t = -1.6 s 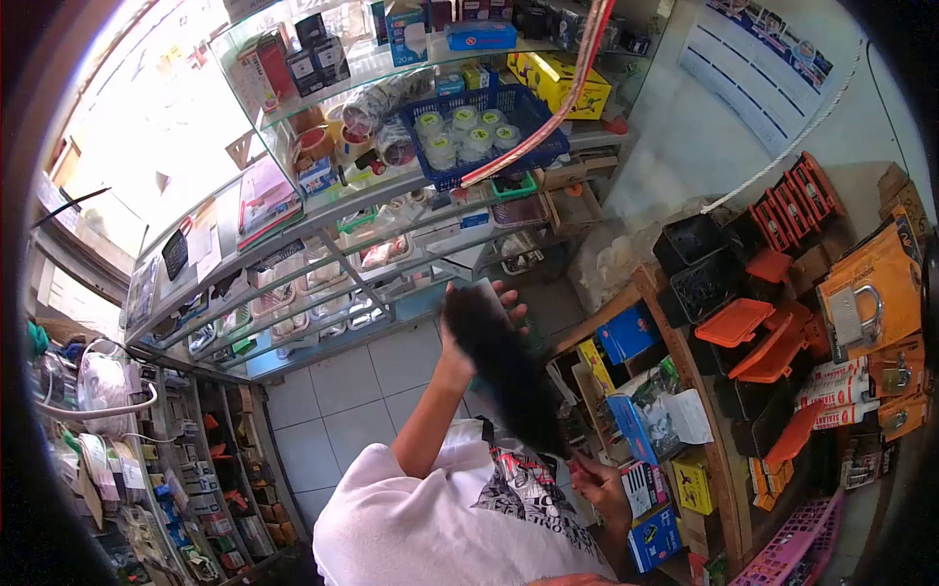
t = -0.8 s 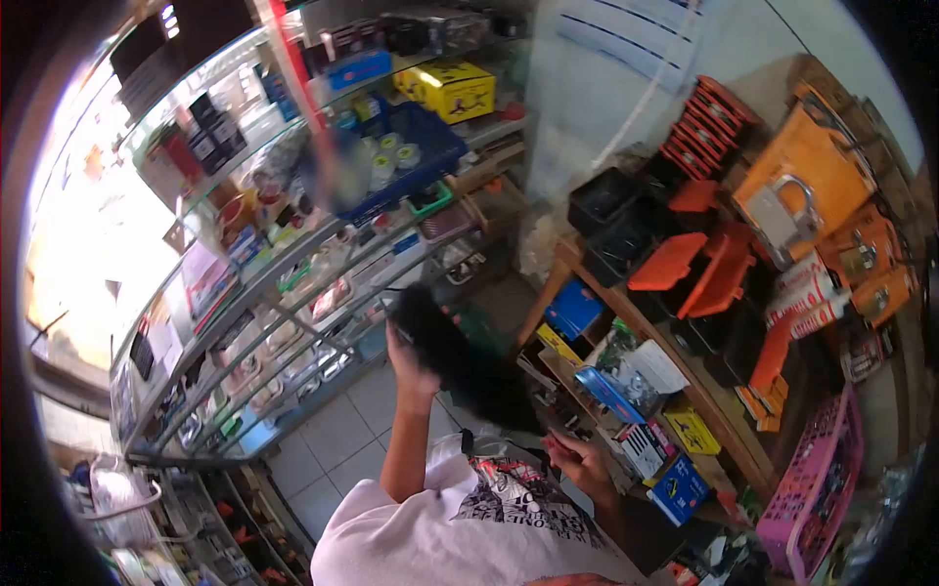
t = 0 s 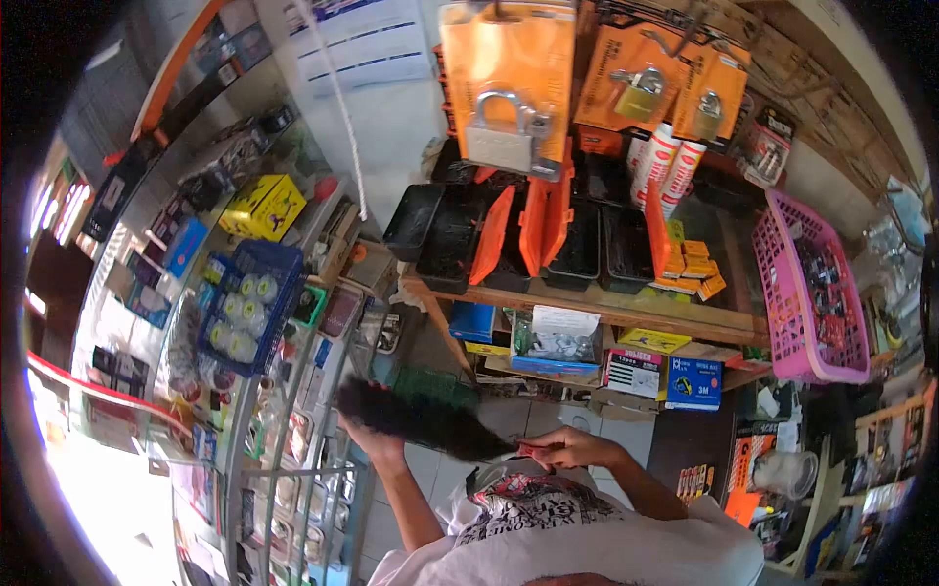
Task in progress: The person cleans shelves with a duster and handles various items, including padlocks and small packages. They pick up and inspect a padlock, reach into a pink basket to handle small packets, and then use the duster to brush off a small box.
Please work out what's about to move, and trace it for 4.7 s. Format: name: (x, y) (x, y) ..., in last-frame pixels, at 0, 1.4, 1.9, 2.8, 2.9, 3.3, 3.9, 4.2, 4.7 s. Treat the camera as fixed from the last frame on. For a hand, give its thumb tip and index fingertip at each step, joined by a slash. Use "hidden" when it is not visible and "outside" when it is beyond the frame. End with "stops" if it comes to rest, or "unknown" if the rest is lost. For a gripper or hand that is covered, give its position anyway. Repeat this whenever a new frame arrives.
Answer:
black feather duster with pink handle: (436, 423) (654, 262) (628, 222) (632, 235) stops
small brass padlock on orange card: hidden (385, 393) (400, 399) (511, 378) (517, 369) (670, 242) (815, 149) (812, 126) (753, 138)
left hand: (341, 406)/(358, 382) (347, 385)/(375, 362) (357, 387)/(390, 368) (499, 355)/(503, 353) (497, 339)/(502, 334) (622, 280)/(635, 278) (790, 166)/(777, 198) (782, 155)/(769, 185) (712, 157)/(710, 184)
right hand: (538, 461)/(521, 446) (698, 391)/(675, 386) (628, 307)/(620, 301) (524, 418)/(528, 405) (529, 401)/(541, 398) (683, 275)/(653, 280) (829, 184)/(793, 190) (830, 164)/(792, 166) (763, 169)/(739, 181)

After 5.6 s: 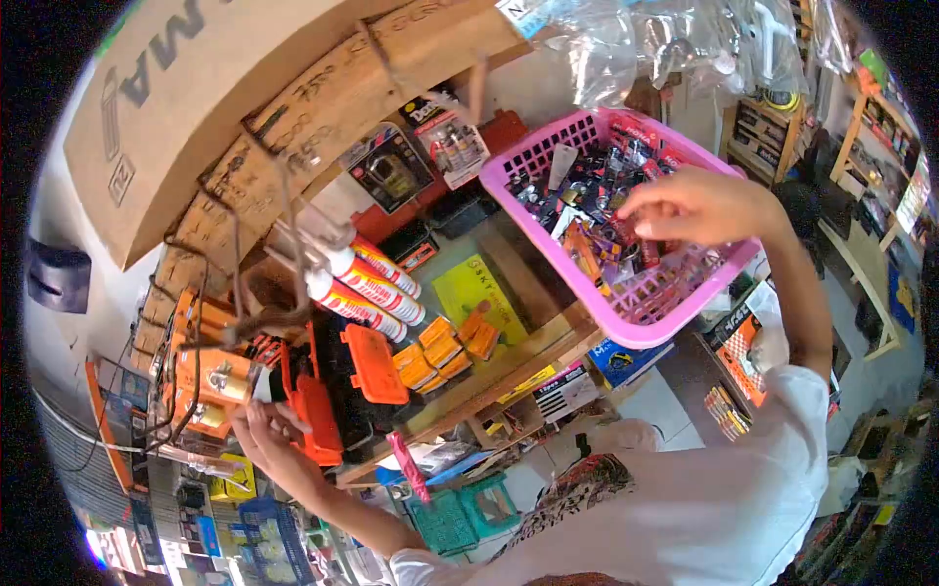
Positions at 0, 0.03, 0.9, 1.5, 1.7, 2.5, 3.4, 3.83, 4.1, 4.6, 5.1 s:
wide brass padlock on orange card: (582, 253) (582, 253) (582, 253) (582, 253) (582, 253) (582, 253) (582, 189) (643, 451) (572, 436) (501, 470) (464, 492)
left hand: (243, 404)/(261, 407) (245, 414)/(263, 416) (527, 466)/(518, 437) (524, 450)/(519, 423) (522, 448)/(518, 422) (554, 423)/(554, 395) (560, 439)/(562, 413) (575, 450)/(610, 407) (530, 436)/(589, 409) (459, 462)/(513, 437) (423, 494)/(463, 470)
right hand: (650, 239)/(636, 222) (648, 227)/(636, 212) (553, 161)/(575, 149) (562, 144)/(569, 154) (568, 142)/(572, 153) (594, 166)/(586, 165) (592, 175)/(620, 173) (655, 426)/(646, 426) (584, 424)/(586, 426) (497, 420)/(491, 408) (444, 456)/(446, 415)

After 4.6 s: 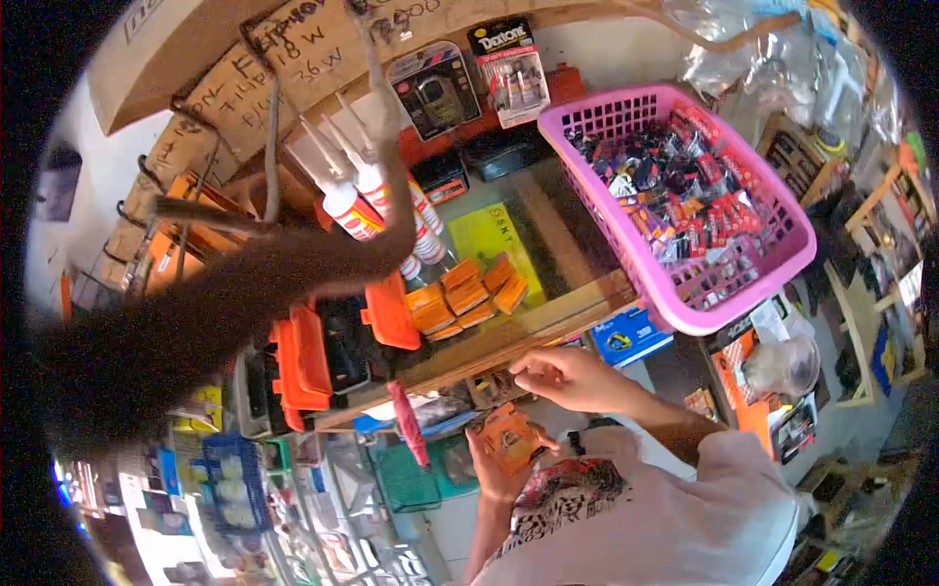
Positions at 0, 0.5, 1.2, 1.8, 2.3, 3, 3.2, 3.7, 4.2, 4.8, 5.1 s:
black feather duster with pink handle: (367, 334) (367, 334) (367, 334) (351, 339) (401, 408) (521, 260) (615, 219) (640, 205) (659, 215) (532, 524) (553, 503)
wide brass padlock on orange card: (508, 438) (463, 454) (440, 483) (418, 495) (421, 504) (518, 530) (498, 535) (488, 539) (492, 533) (498, 515) (501, 505)
left hand: (464, 424)/(527, 404) (418, 455)/(465, 432) (396, 477)/(441, 465) (373, 492)/(404, 476) (378, 513)/(412, 492) (476, 544)/(517, 518) (459, 552)/(496, 525) (448, 560)/(478, 529) (453, 550)/(490, 523) (465, 538)/(475, 507) (479, 525)/(494, 494)
right hand: (523, 384)/(516, 369) (458, 417)/(460, 369) (414, 401)/(406, 395) (397, 395)/(393, 423) (506, 497)/(526, 508) (601, 428)/(597, 442) (635, 433)/(614, 440) (663, 419)/(625, 416) (668, 447)/(638, 437) (623, 515)/(622, 509) (644, 500)/(631, 488)

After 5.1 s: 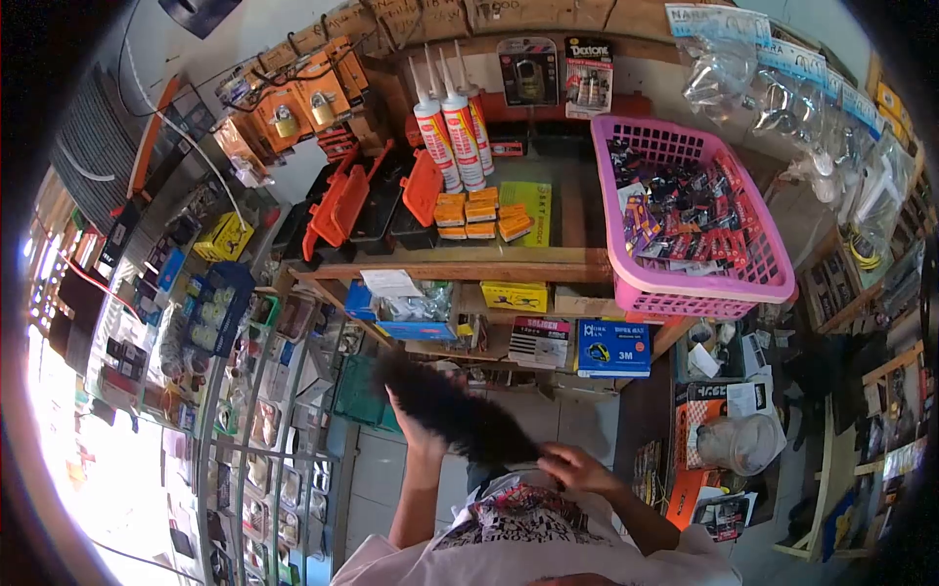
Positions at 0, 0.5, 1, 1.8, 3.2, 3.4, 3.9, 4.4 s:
black feather duster with pink handle: (462, 419) (488, 432) (490, 434) (517, 415) (496, 444) (499, 434) (500, 465) (518, 464)
wide brass padlock on orange card: (416, 388) (431, 370) (420, 377) (444, 382) (426, 385) (434, 390) (456, 401) (467, 397)
left hand: (391, 381)/(418, 360) (387, 371)/(441, 347) (384, 384)/(431, 355) (414, 373)/(459, 351) (393, 388)/(438, 365) (401, 385)/(443, 361) (416, 389)/(467, 371) (424, 385)/(478, 371)
right hand: (542, 465)/(537, 452) (576, 472)/(570, 470) (580, 471)/(575, 470) (597, 478)/(588, 471) (583, 482)/(578, 483) (585, 482)/(580, 482) (590, 489)/(582, 482) (604, 486)/(594, 477)

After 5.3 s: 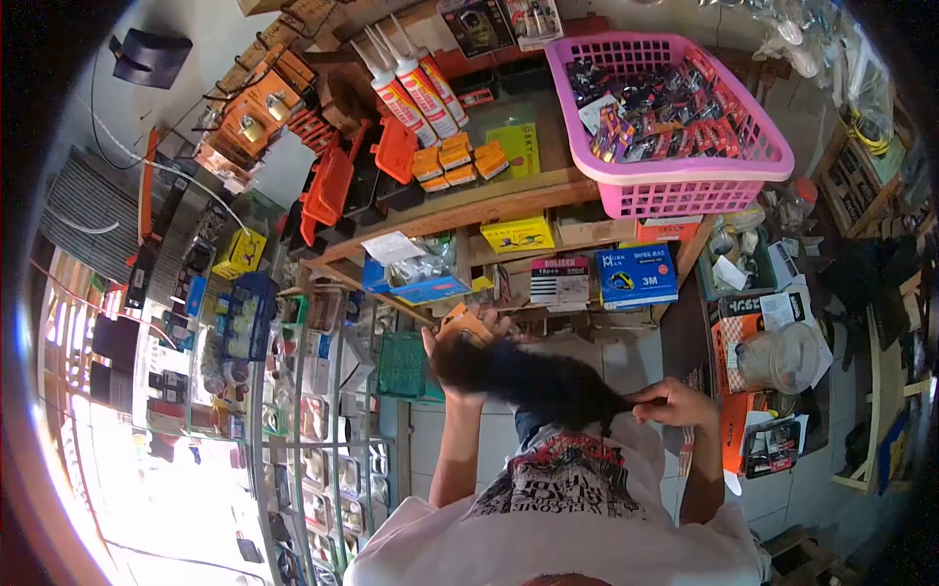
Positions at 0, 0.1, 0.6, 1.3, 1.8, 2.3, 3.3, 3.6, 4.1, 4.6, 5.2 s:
black feather duster with pink handle: (540, 382) (534, 359) (532, 355) (534, 376) (534, 360) (538, 346) (515, 341) (501, 360) (498, 386) (509, 369) (526, 346)
wide brass padlock on orange card: (465, 331) (464, 336) (460, 354) hidden hidden (469, 353) (451, 340) (445, 343) (468, 326) (464, 321) (459, 339)
left hand: (426, 329)/(471, 307) (419, 329)/(467, 301) (422, 332)/(462, 302) (445, 327)/(479, 302) (441, 320)/(478, 296) (432, 318)/(470, 295) (407, 335)/(438, 298) (413, 333)/(449, 296) stops
right hand: (636, 412)/(627, 404) (637, 410)/(624, 400) (632, 409)/(629, 414) (633, 399)/(633, 411) (629, 397)/(632, 412) (637, 398)/(640, 412) (608, 407)/(609, 412) (602, 409)/(603, 413) (604, 406)/(611, 417) (617, 399)/(621, 410) (622, 408)/(623, 413)

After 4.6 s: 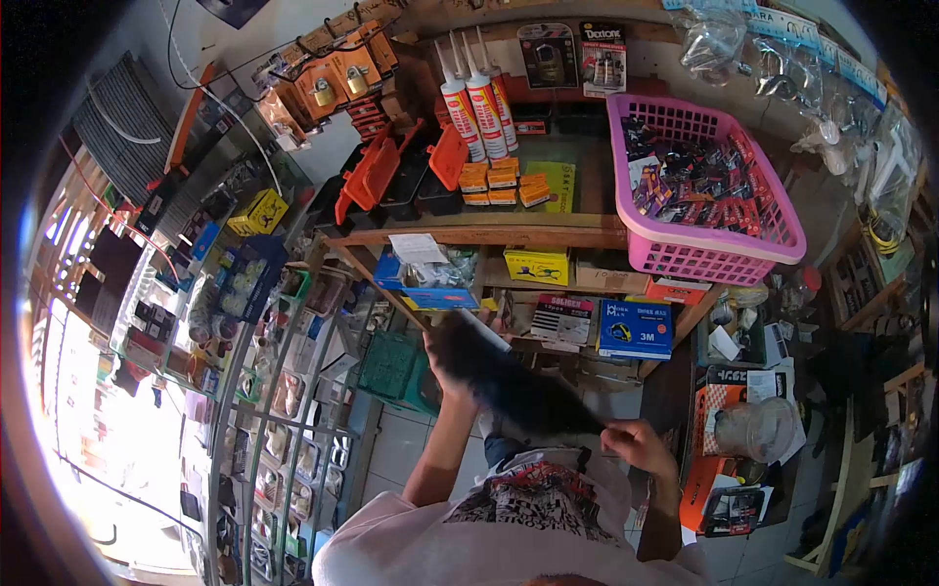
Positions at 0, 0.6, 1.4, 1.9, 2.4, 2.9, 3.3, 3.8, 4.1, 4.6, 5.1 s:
black feather duster with pink handle: (516, 385) (543, 367) (467, 389) (463, 352) (508, 377) (485, 366) (449, 262) (549, 156) (553, 158) (459, 141) (459, 141)
wide brass padlock on orange card: (478, 333) (468, 349) (437, 363) (418, 372) (446, 338) (489, 339) (436, 332) (394, 346) (378, 349) (395, 292) (298, 114)
left hand: (426, 335)/(467, 306) (428, 334)/(468, 308) (400, 364)/(426, 340) (387, 355)/(414, 331) (415, 340)/(446, 318) (462, 338)/(492, 330) (406, 320)/(430, 301) (359, 337)/(389, 315) (343, 337)/(373, 325) (375, 265)/(392, 269) (301, 147)/(307, 124)
right hand: (605, 435)/(606, 446) (608, 444)/(607, 450) (575, 433)/(572, 436) (550, 422)/(544, 413) (587, 443)/(579, 435) (572, 426)/(565, 422) (549, 360)/(544, 371) (569, 239)/(582, 221) (573, 244)/(587, 236) (402, 325)/(408, 296) (298, 132)/(306, 120)

